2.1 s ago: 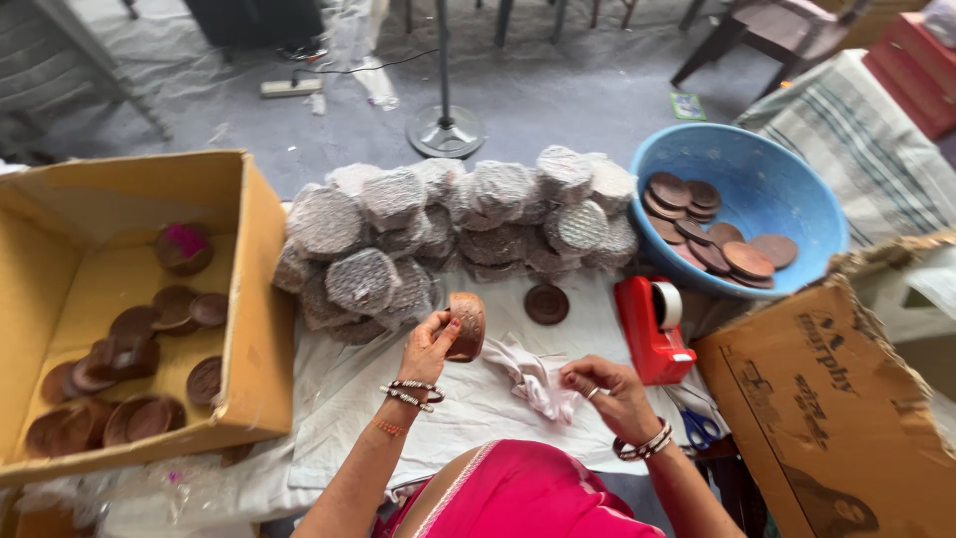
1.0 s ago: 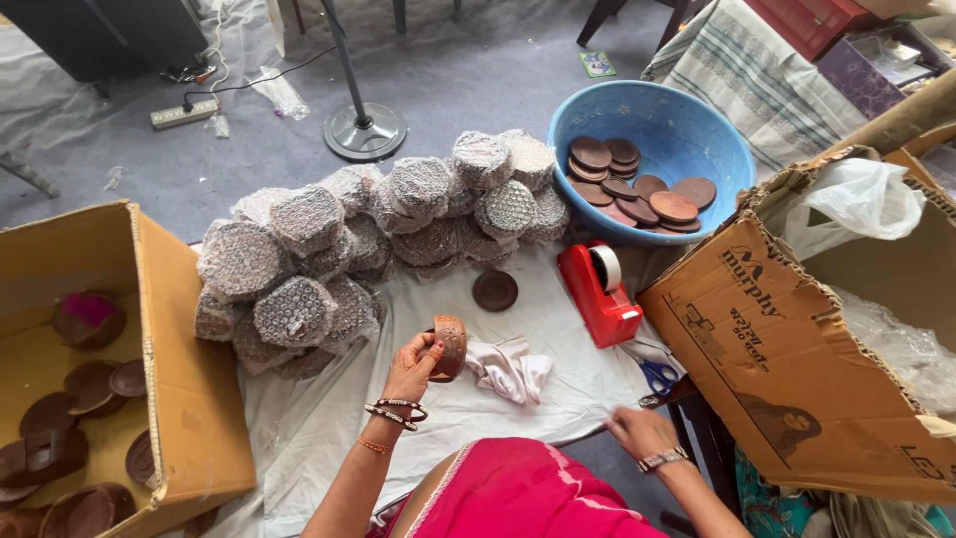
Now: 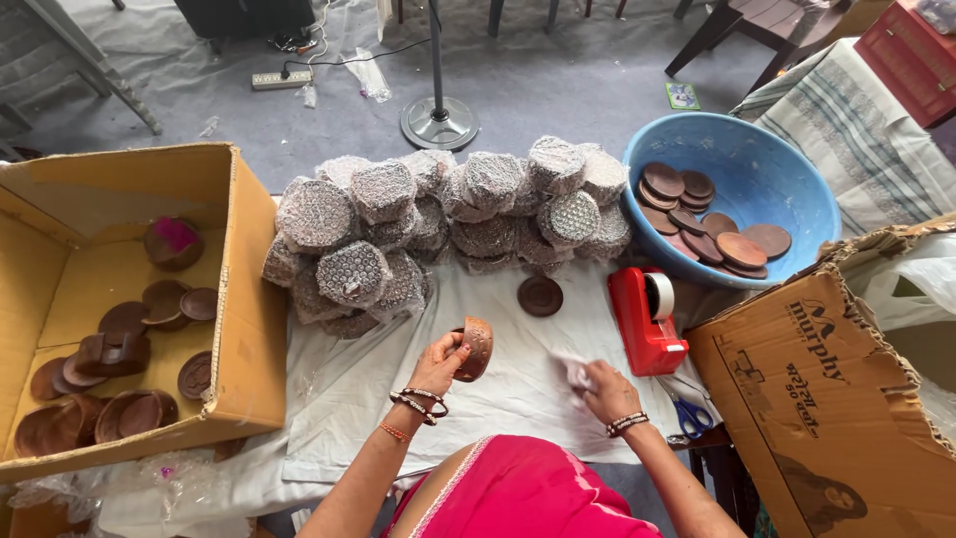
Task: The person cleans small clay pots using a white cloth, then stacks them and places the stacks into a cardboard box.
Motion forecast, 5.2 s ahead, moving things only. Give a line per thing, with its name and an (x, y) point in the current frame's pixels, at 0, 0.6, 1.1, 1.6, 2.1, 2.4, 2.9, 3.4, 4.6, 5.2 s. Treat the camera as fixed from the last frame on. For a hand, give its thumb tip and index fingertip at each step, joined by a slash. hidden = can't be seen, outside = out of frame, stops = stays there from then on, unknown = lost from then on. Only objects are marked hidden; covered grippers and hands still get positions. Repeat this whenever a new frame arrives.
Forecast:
small brown clay pot: (475, 348) (539, 362) (522, 344) (546, 338) (524, 376) (543, 364) (515, 389) (518, 352) (542, 358) (531, 345)
white cloth: (575, 374) (520, 313) (531, 318) (539, 296) (526, 320) (529, 333) (496, 330) (536, 317) (506, 313) (507, 342)
left hand: (467, 345)/(473, 340) (531, 360)/(542, 357) (519, 356)/(530, 345) (559, 388)/(549, 342) (551, 401)/(548, 349) (552, 403)/(553, 354) (543, 391)/(537, 346) (544, 399)/(550, 356) (544, 405)/(557, 365) (551, 392)/(550, 354)
right hand: (584, 394)/(583, 370) (545, 307)/(534, 306) (542, 322)/(539, 311) (581, 297)/(551, 298) (531, 366)/(532, 328) (571, 317)/(543, 318) (502, 374)/(503, 349) (540, 337)/(535, 321) (560, 315)/(537, 315) (513, 346)/(518, 329)

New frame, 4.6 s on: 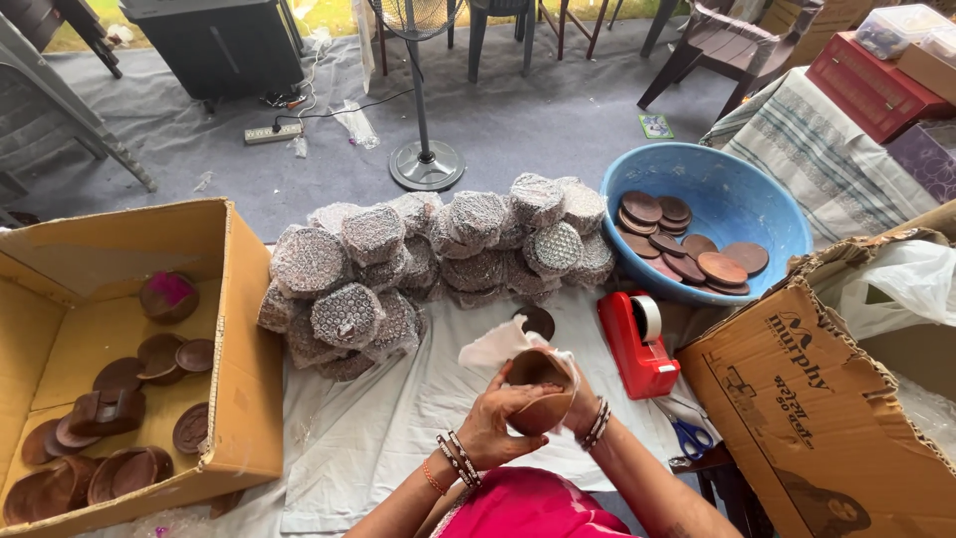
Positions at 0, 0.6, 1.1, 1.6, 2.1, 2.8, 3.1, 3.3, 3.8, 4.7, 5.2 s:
small brown clay pot: (538, 392) (526, 380) (516, 370) (519, 369) (530, 396) (491, 414) (469, 395) (470, 400) (466, 402) (488, 398) (484, 398)
white cloth: (500, 348) (501, 378) (557, 385) (540, 343) (534, 351) (516, 416) (545, 399) (557, 397) (538, 377) (504, 428) (502, 413)
left hand: (542, 440)/(553, 398) (548, 426)/(544, 387) (532, 410)/(532, 383) (504, 374)/(527, 360) (510, 389)/(532, 374) (486, 368)/(507, 371) (451, 360)/(473, 365) (451, 363)/(472, 370) (454, 365)/(469, 380) (475, 367)/(495, 357) (483, 368)/(492, 351)
right hand: (553, 348)/(531, 349) (507, 381)/(511, 365) (559, 346)/(542, 352) (549, 347)/(539, 329) (551, 340)/(536, 341) (513, 374)/(503, 372) (560, 356)/(562, 353) (554, 406)/(568, 373) (539, 395)/(549, 371) (490, 424)/(484, 406) (501, 417)/(487, 383)

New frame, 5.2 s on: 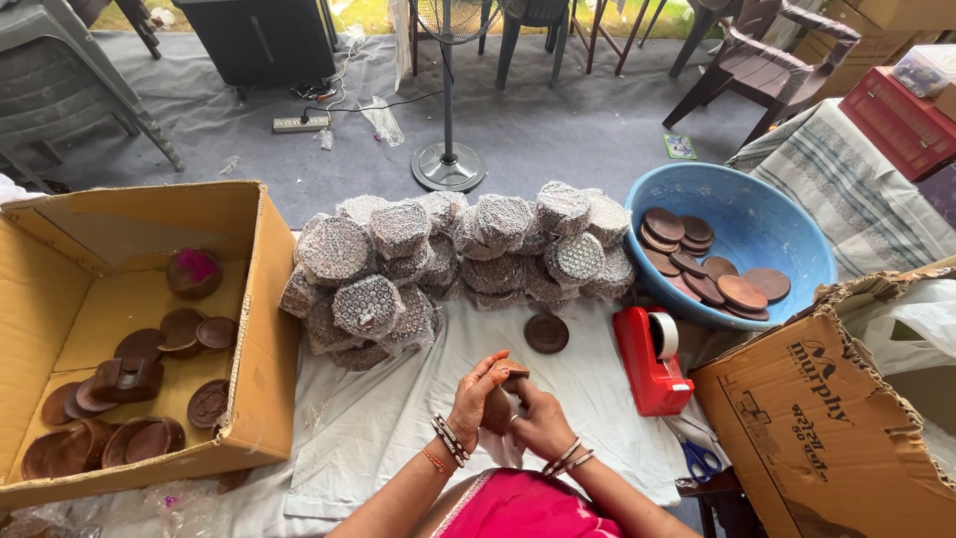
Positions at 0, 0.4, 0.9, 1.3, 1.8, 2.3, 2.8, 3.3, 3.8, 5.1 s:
small brown clay pot: (500, 398) (487, 383) (507, 384) (494, 372) (516, 385) (518, 395) (513, 368) (523, 360) (521, 367) (501, 384)
white cloth: (515, 414) (514, 379) (523, 397) (553, 370) (537, 385) (541, 377) (528, 397) (519, 402) (525, 402) (526, 374)
left hand: (502, 367)/(510, 352) (480, 345)/(510, 347) (505, 359)/(516, 340) (479, 343)/(504, 328) (518, 371)/(529, 342) (517, 364)/(532, 351) (505, 347)/(521, 335) (512, 353)/(531, 342) (510, 354)/(522, 339) (498, 349)/(516, 358)
right hand: (514, 418)/(502, 383) (524, 387)/(521, 367) (522, 394)/(529, 377) (580, 358)/(580, 340) (537, 379)/(537, 358) (542, 381)/(541, 360) (514, 426)/(509, 392) (509, 407)/(512, 393) (517, 402)/(512, 391) (520, 403)/(508, 376)

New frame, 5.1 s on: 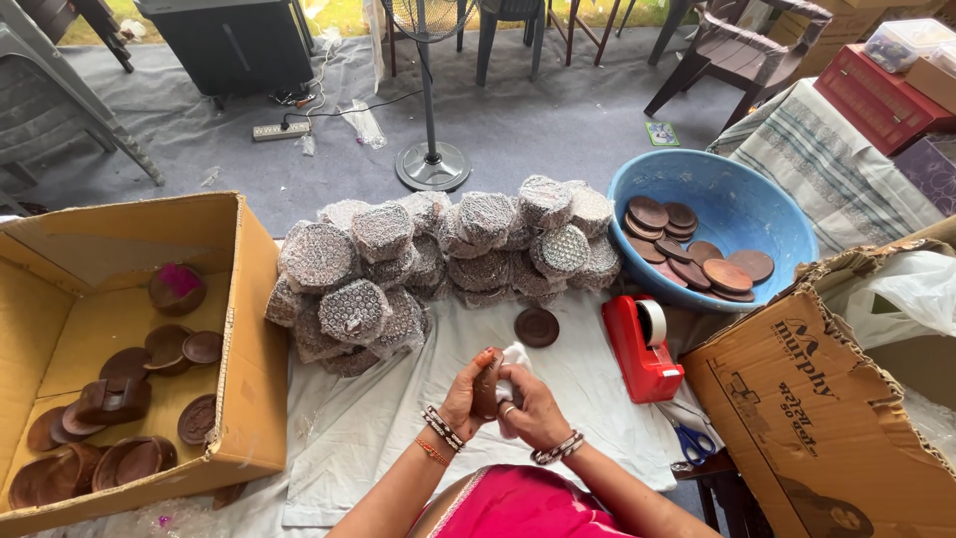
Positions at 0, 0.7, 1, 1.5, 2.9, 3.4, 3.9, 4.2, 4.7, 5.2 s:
white cloth: (511, 374) (512, 378) (533, 411) (528, 378) (518, 432) (494, 392) (504, 392) (506, 386) (540, 409) (506, 419)
left hand: (482, 351)/(501, 358) (471, 341)/(496, 330) (467, 339)/(503, 351) (451, 346)/(475, 356) (466, 351)/(482, 364) (473, 359)/(500, 365) (460, 357)/(479, 364) (472, 356)/(501, 364) (453, 345)/(473, 354) (480, 350)/(502, 335)
right hand: (506, 403)/(493, 377) (487, 415)/(491, 374) (519, 403)/(509, 395) (504, 413)/(510, 388) (531, 387)/(513, 396) (487, 413)/(480, 385) (491, 407)/(494, 373) (495, 384)/(496, 358) (531, 376)/(517, 373) (499, 432)/(503, 401)

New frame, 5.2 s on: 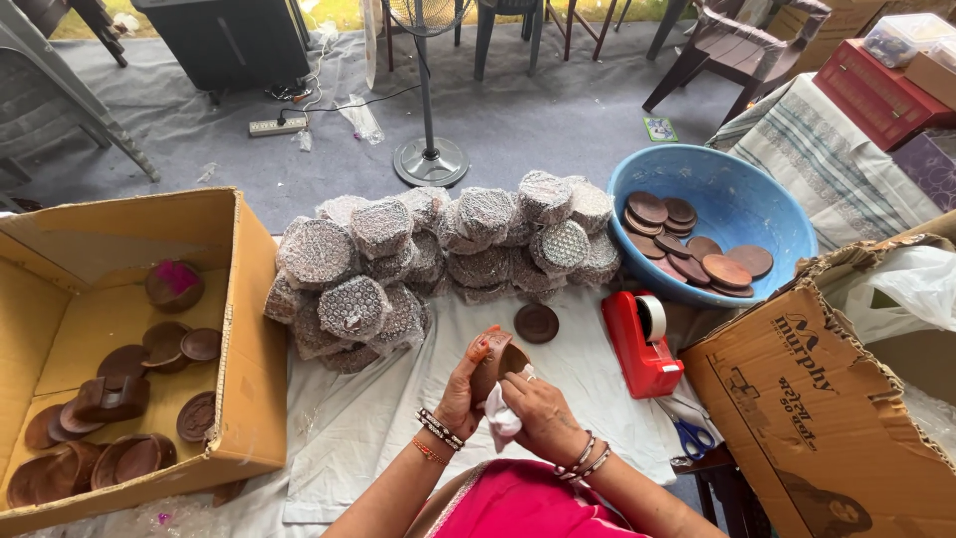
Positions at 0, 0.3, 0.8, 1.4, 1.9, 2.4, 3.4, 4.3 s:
small brown clay pot: (497, 372) (473, 363) (469, 370) (488, 390) (502, 381) (498, 380) (493, 381) (518, 396)
white cloth: (505, 412) (555, 370) (554, 421) (505, 400) (523, 418) (515, 414) (523, 428) (558, 390)
left hand: (479, 344)/(500, 329) (436, 332)/(473, 319) (442, 335)/(468, 330) (475, 361)/(504, 364) (501, 365)/(508, 343) (490, 360)/(507, 345) (484, 348)/(505, 341) (496, 354)/(516, 362)
right hand: (498, 426)/(502, 395) (548, 370)/(555, 351) (561, 429)/(548, 421) (508, 401)/(500, 377) (520, 384)/(503, 376) (516, 408)/(501, 389) (512, 394)/(507, 390) (563, 361)/(543, 376)

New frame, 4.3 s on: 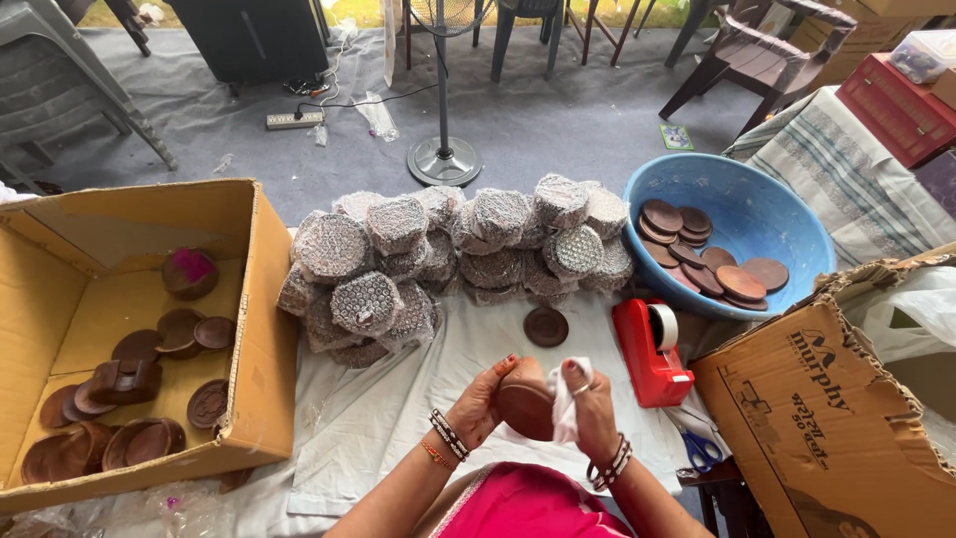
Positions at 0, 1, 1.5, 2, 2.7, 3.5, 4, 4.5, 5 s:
small brown clay pot: (527, 400) (480, 376) (526, 398) (516, 388) (508, 392) (498, 375) (503, 375) (505, 389) (526, 399)
white cloth: (568, 396) (558, 360) (538, 362) (526, 365) (541, 387) (511, 408) (511, 408) (537, 393) (551, 372)
left hand: (507, 358)/(526, 366) (468, 363)/(475, 362) (519, 379)/(531, 379) (514, 378)/(527, 375) (473, 356)/(477, 345) (482, 346)/(509, 347) (492, 357)/(501, 334) (497, 370)/(508, 340) (513, 368)/(518, 352)
right hand: (574, 368)/(553, 382) (558, 380)/(559, 356) (542, 353)/(531, 347) (533, 359)/(527, 349) (548, 364)/(526, 363) (498, 413)/(511, 394) (499, 410)/(506, 402) (529, 385)/(523, 359) (544, 377)/(546, 357)

